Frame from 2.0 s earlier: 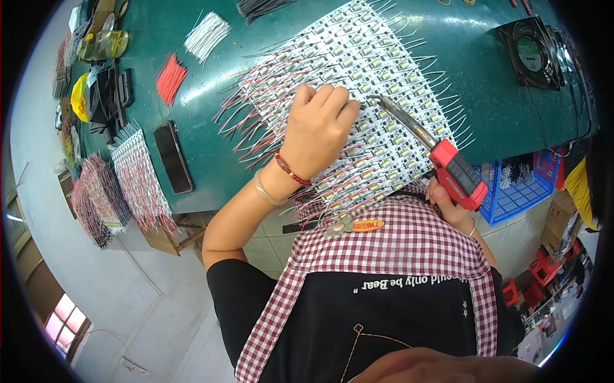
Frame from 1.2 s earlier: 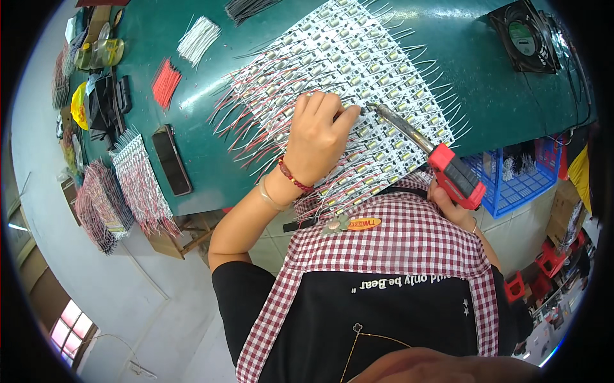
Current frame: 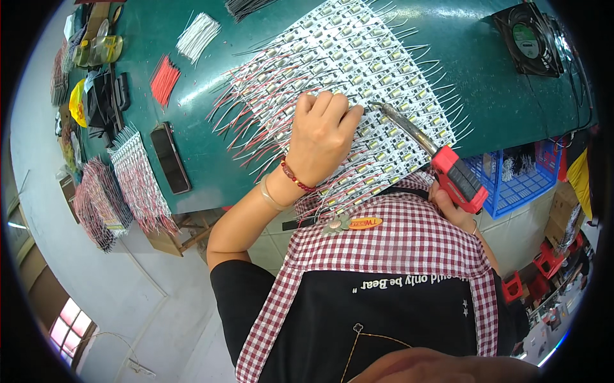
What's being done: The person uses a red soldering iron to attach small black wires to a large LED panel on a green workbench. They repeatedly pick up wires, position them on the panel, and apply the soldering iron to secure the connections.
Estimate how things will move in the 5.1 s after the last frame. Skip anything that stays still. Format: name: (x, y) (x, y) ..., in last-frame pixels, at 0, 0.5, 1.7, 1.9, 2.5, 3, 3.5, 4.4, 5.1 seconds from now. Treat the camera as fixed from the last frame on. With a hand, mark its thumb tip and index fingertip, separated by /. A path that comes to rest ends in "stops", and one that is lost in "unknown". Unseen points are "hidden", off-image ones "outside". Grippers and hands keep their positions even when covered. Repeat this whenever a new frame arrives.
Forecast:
red soldering iron: (452, 172) (449, 169) (451, 169) (456, 167) (457, 164) (457, 164) (456, 162) (448, 180) (444, 182)
left hand: (350, 118)/(361, 110) (345, 119)/(357, 110) (340, 121)/(351, 113) (316, 116)/(322, 112) (330, 104)/(334, 99) (336, 103)/(337, 100) (326, 106)/(330, 101) (355, 138)/(367, 122) (353, 136)/(365, 122)
right hand: (432, 193)/(432, 186) (430, 192)/(430, 182) (431, 191)/(430, 183) (434, 188)/(431, 182) (437, 184)/(433, 181) (437, 184)/(433, 182) (437, 182)/(434, 184) (433, 201)/(432, 196) (430, 198)/(433, 195)

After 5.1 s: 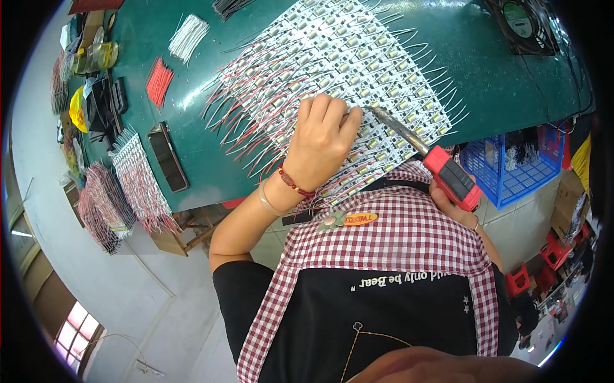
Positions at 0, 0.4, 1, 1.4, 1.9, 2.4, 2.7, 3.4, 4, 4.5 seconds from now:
red soldering iron: (444, 171) (456, 171) (460, 175) (453, 177) (450, 181) (449, 180) (460, 179) (454, 187) (452, 192) (452, 198)
left hand: (346, 126)/(358, 111) (347, 124)/(359, 111) (352, 131)/(363, 123) (353, 135)/(364, 123) (355, 132)/(367, 123) (353, 132)/(366, 122) (354, 131)/(366, 123) (360, 140)/(373, 135) (360, 137)/(374, 132) (364, 138)/(379, 135)
right hand: (430, 188)/(433, 185) (435, 193)/(434, 183) (440, 196)/(438, 192) (437, 201)/(438, 194) (436, 202)/(438, 192) (435, 203)/(437, 192) (439, 204)/(438, 197) (436, 210)/(437, 203) (433, 211)/(435, 202) (428, 218)/(428, 212)

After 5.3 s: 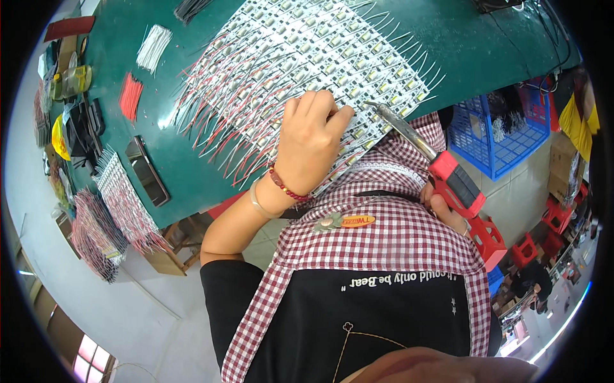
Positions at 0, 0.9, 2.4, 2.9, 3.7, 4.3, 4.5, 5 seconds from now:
red soldering iron: (449, 176) (449, 177) (451, 176) (456, 181) (444, 181) (440, 183) (446, 184) (492, 174)
left hand: (333, 121)/(350, 113) (346, 130)/(360, 122) (335, 128)/(344, 121) (322, 138)/(335, 125) (345, 134)/(358, 127) (347, 135)/(358, 126) (348, 135)/(359, 127) (335, 124)/(343, 120)
right hand: (424, 201)/(424, 194) (429, 202)/(430, 195) (428, 202)/(429, 195) (435, 201)/(433, 199) (427, 205)/(429, 197) (427, 204)/(428, 196) (428, 204)/(429, 198) (477, 193)/(469, 161)

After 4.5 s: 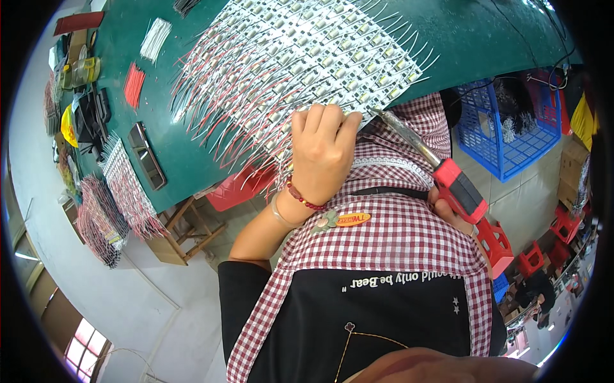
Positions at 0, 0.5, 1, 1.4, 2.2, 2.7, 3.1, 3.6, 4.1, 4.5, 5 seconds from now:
red soldering iron: (453, 183) (501, 173) (522, 193) (531, 193) (546, 179) (545, 136) (555, 133) (552, 125) (537, 105) (528, 84) (517, 47)
left hand: (347, 125)/(358, 116) (333, 114)/(341, 109) (388, 159)/(396, 158) (387, 108)/(385, 108) unknown
right hand: (433, 204)/(434, 197) (484, 193)/(477, 159) (506, 204)/(505, 172) (517, 203)/(514, 176) (533, 186)/(532, 159) (533, 147)/(529, 122) (543, 146)/(536, 113) (541, 142)/(529, 107) (528, 127)/(510, 94) (521, 104)/(499, 75) (511, 68)/(485, 41)

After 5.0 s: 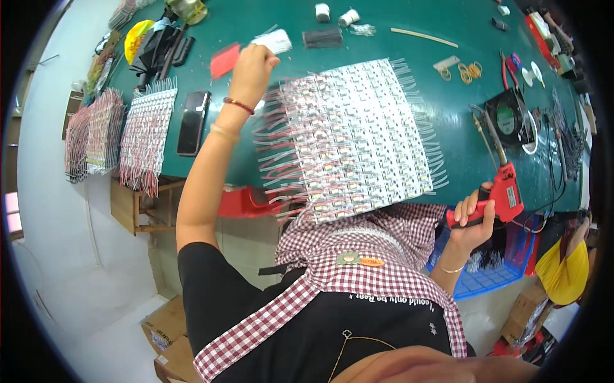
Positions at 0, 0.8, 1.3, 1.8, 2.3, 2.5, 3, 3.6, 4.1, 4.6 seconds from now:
red soldering iron: (505, 190) (515, 191) (513, 181) (521, 190) (523, 192) (523, 191) (524, 193) (525, 194) stops
small bunch of white wires: hidden hidden hidden hidden (280, 52) (282, 61) (297, 66) (289, 54) (279, 51) (300, 65)
left hand: (283, 59)/(275, 60) (317, 40)/(304, 35) (287, 56)/(287, 48) (276, 53)/(283, 44) (273, 42)/(282, 41) (279, 54)/(286, 48) (297, 63)/(306, 60) (286, 48)/(293, 47) (284, 50)/(288, 45) (283, 54)/(288, 51)
right hand: (495, 202)/(486, 182) (502, 201)/(495, 181) (500, 193)/(492, 173) (507, 202)/(501, 181) (508, 204)/(502, 183) (509, 203)/(503, 182) (509, 205)/(503, 183) (511, 207)/(504, 186) stops

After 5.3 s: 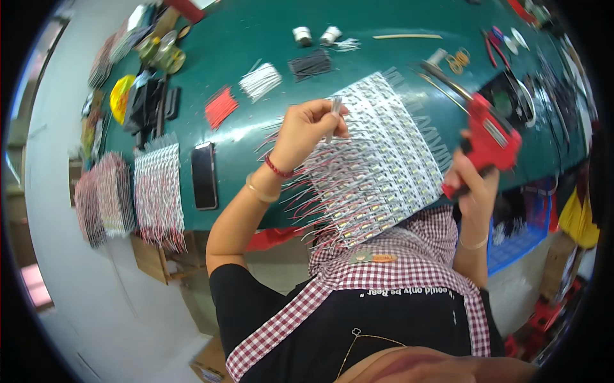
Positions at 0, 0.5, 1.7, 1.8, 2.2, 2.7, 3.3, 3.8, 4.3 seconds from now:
red soldering iron: (487, 132) (418, 125) (416, 130) (433, 130) (415, 116) (404, 117) (403, 118) (415, 112) (423, 115)
small bunch of white wires: (334, 117) (394, 163) (392, 159) (372, 146) (345, 103) (342, 104) (342, 104) hidden hidden
left hand: (337, 115)/(345, 114) (397, 165)/(397, 171) (380, 164)/(383, 159) (363, 149)/(365, 144) (325, 113)/(340, 105) (331, 111)/(339, 105) (332, 113)/(338, 106) (331, 113)/(339, 105) (322, 109)/(331, 103)
right hand: (460, 158)/(461, 134) (405, 159)/(414, 130) (402, 161)/(405, 153) (412, 157)/(414, 152) (407, 137)/(410, 143) (394, 137)/(399, 142) (394, 140)/(399, 144) (405, 135)/(407, 140) (412, 137)/(413, 144)

